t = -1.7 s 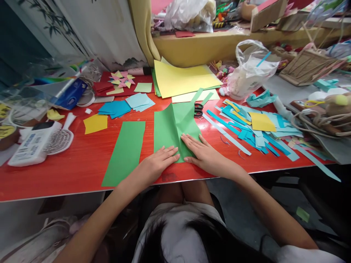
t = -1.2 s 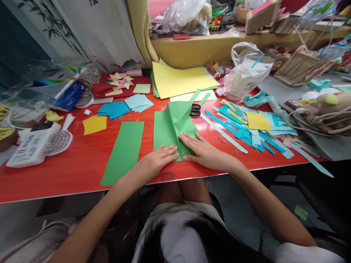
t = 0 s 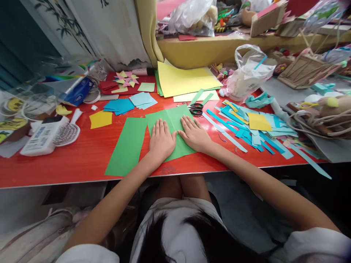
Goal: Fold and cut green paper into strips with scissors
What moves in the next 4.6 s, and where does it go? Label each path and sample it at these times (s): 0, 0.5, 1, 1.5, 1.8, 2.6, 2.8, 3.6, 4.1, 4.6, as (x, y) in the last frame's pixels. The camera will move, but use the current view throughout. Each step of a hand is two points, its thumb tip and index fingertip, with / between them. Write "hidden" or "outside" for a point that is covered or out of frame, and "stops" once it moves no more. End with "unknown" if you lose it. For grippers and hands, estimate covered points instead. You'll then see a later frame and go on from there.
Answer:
green paper piece: (159, 131) (161, 132) (163, 132) (165, 132) (165, 132) (166, 132) (166, 132) (166, 135) (165, 137) (160, 142)
green paper piece with diagonal crease: (182, 129) (183, 129) (185, 128) (187, 128) hidden hidden hidden (188, 131) (189, 134) (190, 137)
left hand: (176, 133)/(165, 122) (178, 132)/(170, 121) (180, 132)/(172, 121) (181, 132)/(174, 120) (181, 132)/(175, 120) (181, 133)/(175, 121) (182, 133)/(176, 121) (180, 136)/(177, 123) (176, 138)/(175, 125) (172, 143)/(173, 130)

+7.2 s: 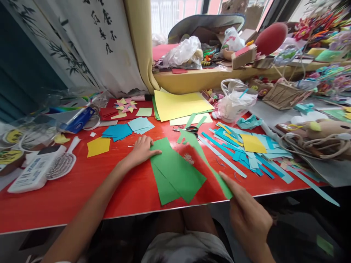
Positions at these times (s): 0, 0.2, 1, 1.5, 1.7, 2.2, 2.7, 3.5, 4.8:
plain green paper strip: (178, 169) (175, 176) (171, 185) (182, 157) (181, 162) (184, 166) (183, 165) (179, 160) (183, 172)
green paper piece: (166, 186) (166, 186) (170, 189) (176, 163) (175, 170) (174, 177) stops
green paper piece with diagonal crease: (204, 161) (174, 165) (177, 170) (185, 153) (183, 154) (188, 157) (188, 157) (221, 129) (208, 138)
left hand: (161, 151)/(153, 146) (157, 148)/(154, 143) (164, 153)/(163, 151) (158, 146)/(157, 134) (159, 143)/(159, 133) (160, 146)/(159, 141) (159, 142)/(156, 149) (154, 146)/(156, 144) (147, 165)/(149, 171)
right hand: (232, 194)/(222, 177) (200, 198)/(183, 187) (208, 195)/(190, 181) (215, 173)/(226, 155) (210, 159)/(207, 150) (218, 157)/(215, 157) (217, 157)/(216, 160) (241, 162)/(244, 161) (235, 161)/(239, 158)

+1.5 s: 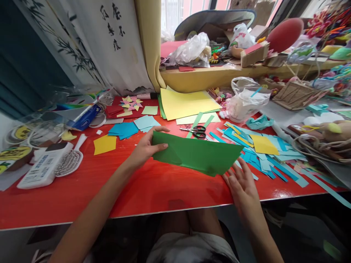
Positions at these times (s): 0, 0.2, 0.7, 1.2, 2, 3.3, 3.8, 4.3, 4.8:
plain green paper strip: (192, 157) (190, 162) (192, 166) (192, 165) (186, 160) (192, 172) (190, 176) (190, 172) (183, 136)
green paper piece: (191, 164) (189, 170) (188, 178) (188, 178) (188, 178) (188, 178) (189, 181) (187, 176) (181, 139)
green paper piece with diagonal crease: (195, 153) (192, 154) (196, 156) (197, 157) (232, 129) (218, 138) (192, 172) (192, 169) (187, 125)
left hand: (168, 145)/(167, 133) (169, 142)/(168, 132) (168, 145)/(166, 140) (168, 141)/(164, 147) (162, 145)/(163, 142) (156, 164)/(157, 171) (163, 157)/(163, 151) (165, 162)/(162, 157) (156, 133)/(153, 126)
right hand: (228, 174)/(238, 156) (222, 159)/(217, 150) (229, 157)/(225, 158) (229, 158)/(227, 161) (254, 163)/(258, 162) (248, 162)/(252, 159) (225, 169)/(223, 163) (212, 174)/(225, 156) (209, 144)/(215, 128)

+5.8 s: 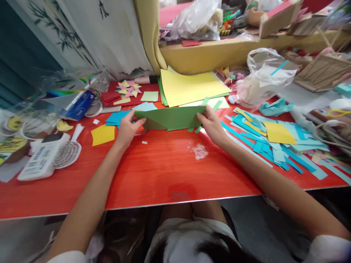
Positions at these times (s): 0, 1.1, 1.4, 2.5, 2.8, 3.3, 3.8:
plain green paper strip: (171, 118) (172, 119) (173, 118) (171, 117) (172, 120) (169, 125) (153, 147)
green paper piece: (171, 120) (172, 121) (173, 120) (171, 118) (171, 120) (169, 126) (153, 148)
green paper piece with diagonal crease: (171, 118) (172, 119) (173, 118) (171, 116) (172, 119) (169, 125) (153, 147)
left hand: (146, 119)/(145, 114) (148, 121)/(146, 122) (151, 125)/(147, 127) (149, 124)/(149, 122) (149, 124)/(148, 123) (122, 115)/(128, 112) unknown
right hand: (198, 113)/(196, 112) (200, 116)/(195, 113) (198, 115)/(196, 113) (195, 119)/(191, 114) (194, 119)/(191, 118) (193, 126)/(195, 125) (185, 141)/(184, 141)

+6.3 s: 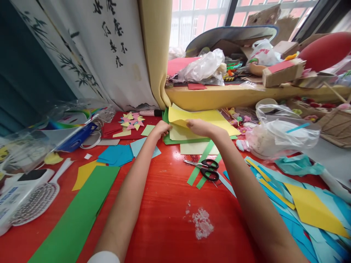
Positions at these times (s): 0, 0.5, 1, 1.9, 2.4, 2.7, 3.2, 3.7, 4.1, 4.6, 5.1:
large yellow paper sheets: (202, 121) (203, 122) (203, 121) (198, 116) (196, 117) (195, 118) (194, 118) stops
large green paper sheets: (174, 139) (174, 139) (174, 139) (190, 130) (188, 129) stops
left hand: (174, 129)/(171, 128) (177, 127)/(173, 126) (177, 134)/(184, 129) (176, 132)/(178, 132) (177, 146)/(178, 134) (176, 135)/(180, 135) (175, 140)/(178, 136) (173, 143)/(177, 133) (173, 142)/(177, 134) (170, 139)/(177, 135) (170, 143)/(177, 133)
right hand: (191, 127)/(185, 129) (179, 140)/(181, 132) (186, 128)/(187, 131) (197, 119)/(190, 114) (198, 120)/(192, 120) (197, 120)/(192, 121) (196, 120)/(192, 121) (195, 121)/(192, 123) stops

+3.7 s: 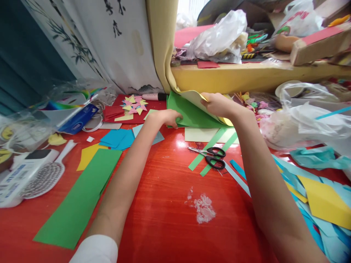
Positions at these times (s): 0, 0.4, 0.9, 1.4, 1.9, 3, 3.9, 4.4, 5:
large green paper sheets: (193, 114) (193, 115) (193, 115) (192, 114) (192, 115) (190, 115) (193, 115) (189, 102) (191, 104)
left hand: (177, 129)/(182, 119) (177, 128)/(182, 119) (174, 124)/(182, 120) (174, 129)/(182, 119) (172, 120)/(180, 116) (171, 114)/(174, 115) (173, 104)/(174, 102) (182, 106)/(187, 99) (179, 98)/(187, 99)

